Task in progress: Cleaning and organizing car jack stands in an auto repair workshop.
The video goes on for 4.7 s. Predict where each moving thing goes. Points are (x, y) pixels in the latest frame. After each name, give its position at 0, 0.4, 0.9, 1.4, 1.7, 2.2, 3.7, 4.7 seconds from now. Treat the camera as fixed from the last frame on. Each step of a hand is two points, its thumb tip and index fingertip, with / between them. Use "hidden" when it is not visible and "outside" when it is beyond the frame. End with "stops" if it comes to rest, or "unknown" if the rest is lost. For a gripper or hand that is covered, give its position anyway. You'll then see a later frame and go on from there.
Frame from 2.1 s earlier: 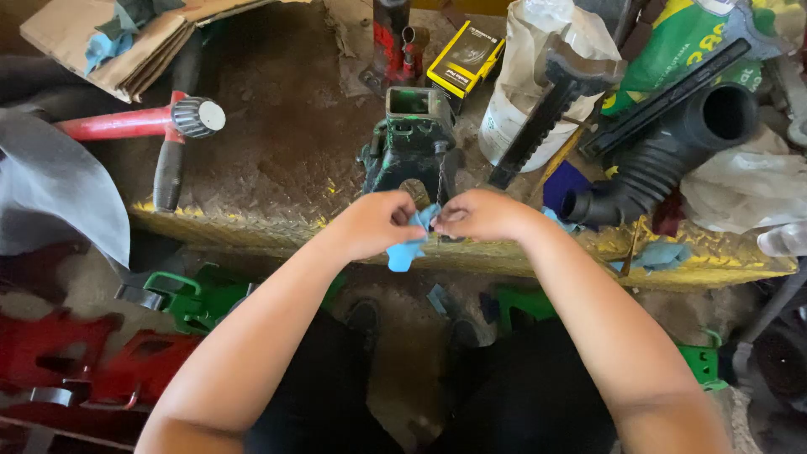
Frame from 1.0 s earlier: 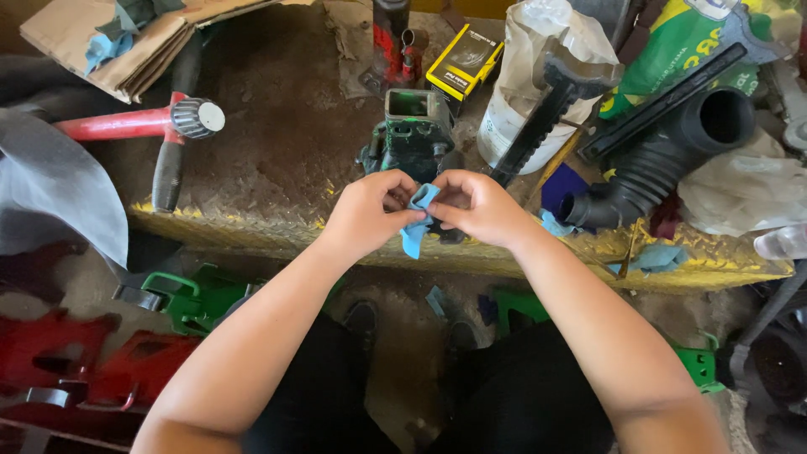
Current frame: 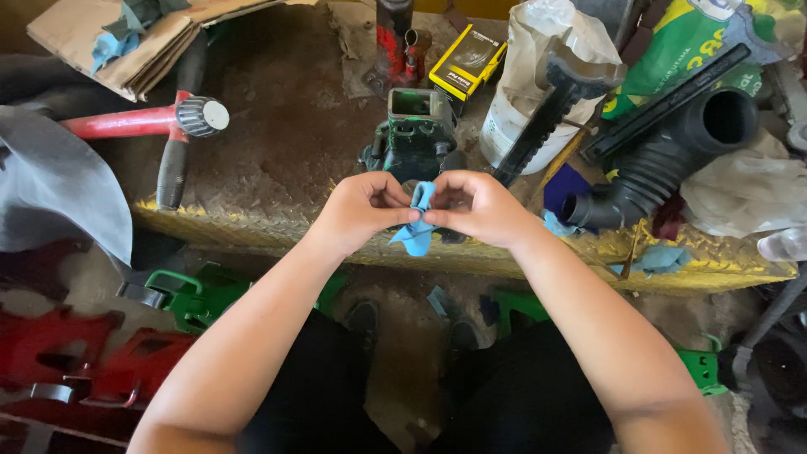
blue cleaning cloth: (417, 224) (414, 218) (341, 211) (347, 220) (341, 198) (358, 181) (357, 176) (362, 176)
black ratchet bar with saddle: (546, 119) (546, 119) (546, 119) (552, 118) (551, 121) (554, 109) (549, 12) (422, 20)
left hand: (413, 215)/(405, 205) (400, 202)/(398, 195) (352, 181)/(342, 172) (360, 196)/(354, 195) (345, 154)/(356, 159) (340, 121)/(360, 126) (351, 121)/(363, 126) (355, 122)/(368, 125)
right hand: (431, 221)/(431, 202) (444, 208)/(439, 205) (548, 111)/(559, 108) (571, 96)/(612, 62) (566, 102)/(588, 72) (568, 104)/(598, 73) outside (432, 13)/outside

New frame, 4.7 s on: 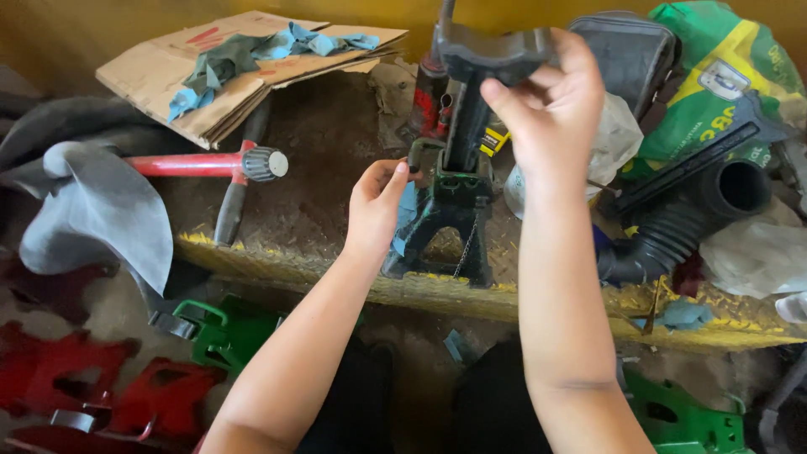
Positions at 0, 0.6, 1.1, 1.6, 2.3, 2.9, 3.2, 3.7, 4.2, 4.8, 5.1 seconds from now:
blue cleaning cloth: (405, 214) (403, 213) (402, 213) (392, 222) (372, 242) (373, 250) (417, 201) (439, 202) (442, 206) (498, 287) (546, 332)
dark green jack stand base: (446, 217) (446, 217) (446, 217) (446, 217) (446, 217) (455, 219) (462, 218) (464, 222) (472, 238) (689, 292) outside
black ratchet bar with saddle: (479, 91) (461, 137) (461, 150) (454, 148) (454, 148) (473, 149) (476, 148) (472, 153) (487, 170) outside outside
left hand: (403, 167)/(412, 170) (400, 165)/(410, 168) (400, 165)/(409, 167) (397, 177)/(395, 180) (389, 195)/(388, 201) (393, 200)/(388, 196) (437, 194)/(426, 173) (463, 188)/(443, 155) (471, 199)/(455, 161) (484, 258)/(484, 229) (555, 297)/(568, 274)
right hand: (489, 86)/(533, 29) (461, 159)/(486, 122) (463, 173)/(488, 139) (492, 193)/(494, 159) (472, 231)/(483, 181) (453, 199)/(494, 150) (461, 193)/(485, 146) (464, 190)/(479, 155) (471, 206)/(488, 173) (799, 290)/outside outside

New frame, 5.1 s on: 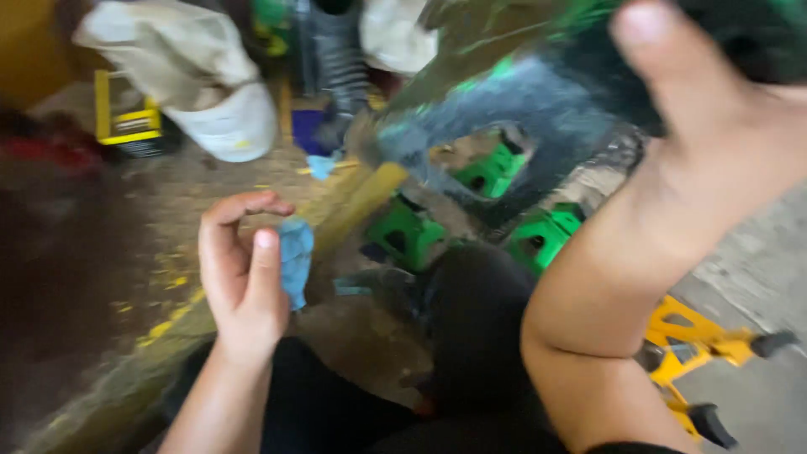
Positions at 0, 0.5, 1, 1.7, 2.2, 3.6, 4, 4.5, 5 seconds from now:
blue cleaning cloth: (294, 261) (322, 241) (312, 243) (298, 271) (290, 285) (327, 278) (325, 281) (322, 283) (317, 292)
dark green jack stand base: (530, 113) (742, 220) (695, 267) (638, 280) (613, 280) (609, 266) stops
black ratchet bar with saddle: (586, 92) (740, 206) outside (723, 272) (682, 278) (671, 241) stops
yellow jack stand: (683, 414) (683, 414) (683, 414) (683, 414) (683, 414) (683, 414) (672, 364) (666, 360) (665, 353)
left hand: (270, 230)/(261, 201) (309, 206)/(312, 195) (301, 212)/(301, 209) (285, 241)/(288, 234) (275, 257)/(279, 254) (332, 238)/(324, 228) (332, 237)/(322, 230) (328, 240)/(320, 235) (327, 248)/(315, 241)
right hand: (623, 62)/outside outside (753, 264)/outside (687, 268)/(736, 292) (650, 275)/(690, 293) outside (668, 395)/(705, 392) (659, 391)/(685, 391) (660, 385)/(681, 384)

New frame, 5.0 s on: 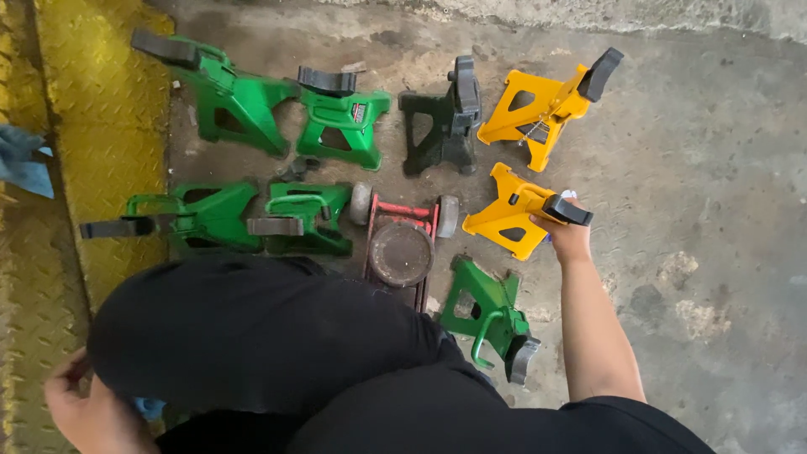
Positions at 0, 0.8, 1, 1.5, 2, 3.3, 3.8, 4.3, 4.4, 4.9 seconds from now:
blue cleaning cloth: (149, 409) (96, 402) (134, 390) (426, 392) (472, 419) hidden hidden outside outside outside
yellow jack stand: (517, 212) (511, 209) (517, 217) (518, 228) (522, 225) (521, 259) (361, 295) outside outside outside
left hand: (113, 358)/(90, 362) (60, 404)/(35, 397) (107, 399)/(127, 396) (406, 452)/outside (423, 453)/outside (260, 405)/(271, 393) outside outside outside outside
right hand: (531, 220)/(546, 207) (526, 217)/(544, 202) (536, 223)/(551, 212) (550, 228)/(566, 213) (554, 228)/(570, 212) (555, 245)/(568, 234) unknown

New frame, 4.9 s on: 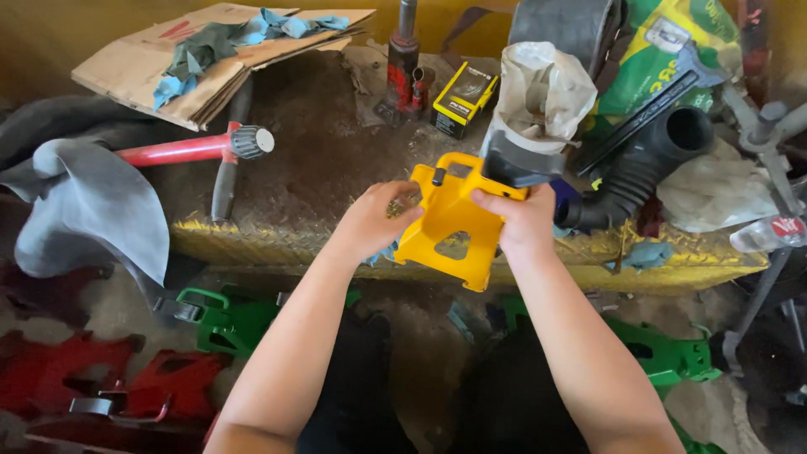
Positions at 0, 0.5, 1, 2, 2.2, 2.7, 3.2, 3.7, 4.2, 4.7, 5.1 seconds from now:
blue cleaning cloth: (382, 255) (401, 242) (401, 239) (445, 240) (453, 251) (483, 242) (486, 244) (480, 252) (466, 250) (481, 240) (486, 239)
yellow jack stand: (464, 214) (447, 178) (438, 173) (444, 167) stops
left hand: (417, 213)/(412, 186) (429, 201)/(415, 172) (427, 202)/(411, 170) (444, 233)/(447, 174) (450, 241)/(450, 186) (496, 260)/(470, 217) (481, 246)/(474, 222) (468, 240)/(466, 228) (453, 226)/(451, 216) (460, 235)/(455, 224) (465, 231)/(459, 223)
right hand: (476, 196)/(497, 162) (444, 170)/(457, 145) (432, 151)/(444, 128) (485, 183)/(460, 181) (484, 243)/(463, 225) (497, 224)/(488, 219) (496, 230)/(488, 227) (487, 246)/(482, 241) (490, 247)/(473, 235) (514, 216)/(505, 213) (509, 224)/(517, 212)

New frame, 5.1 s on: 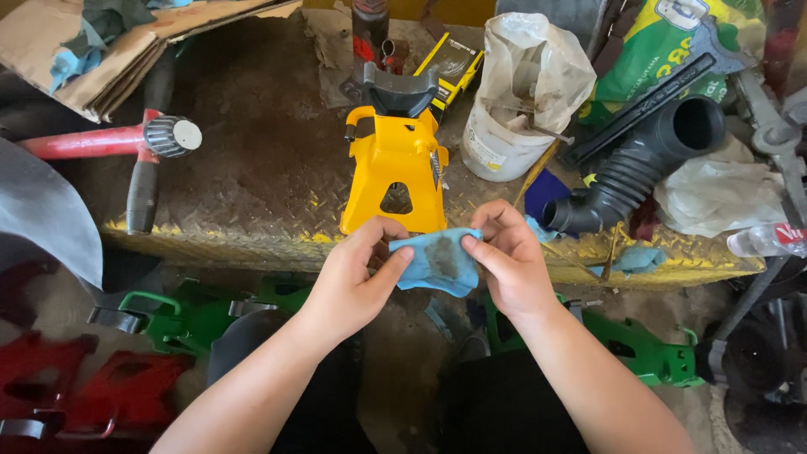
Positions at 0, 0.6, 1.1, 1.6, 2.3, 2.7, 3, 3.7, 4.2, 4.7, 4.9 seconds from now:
blue cleaning cloth: (438, 261) (447, 261) (440, 262) (432, 248) (394, 255) (449, 201) (483, 150) (420, 189) (435, 205) (444, 227) (447, 228)
left hand: (410, 253)/(403, 242) (407, 251)/(400, 241) (406, 252)/(399, 241) (395, 239)/(390, 232) (381, 221)/(378, 211) (369, 202)/(367, 192) (383, 206)/(381, 196) (393, 213)/(391, 206) (397, 216)/(393, 208) (403, 217)/(398, 211) (405, 212)/(405, 210)
right hand: (467, 242)/(477, 225) (492, 237)/(499, 222) (482, 243)/(490, 227) (489, 226)/(493, 212) (423, 256)/(392, 232) (476, 182)/(474, 169) (484, 165)/(485, 147) (427, 173)/(434, 166) (438, 185)/(437, 187) (446, 212)/(432, 217) (449, 212)/(435, 217)

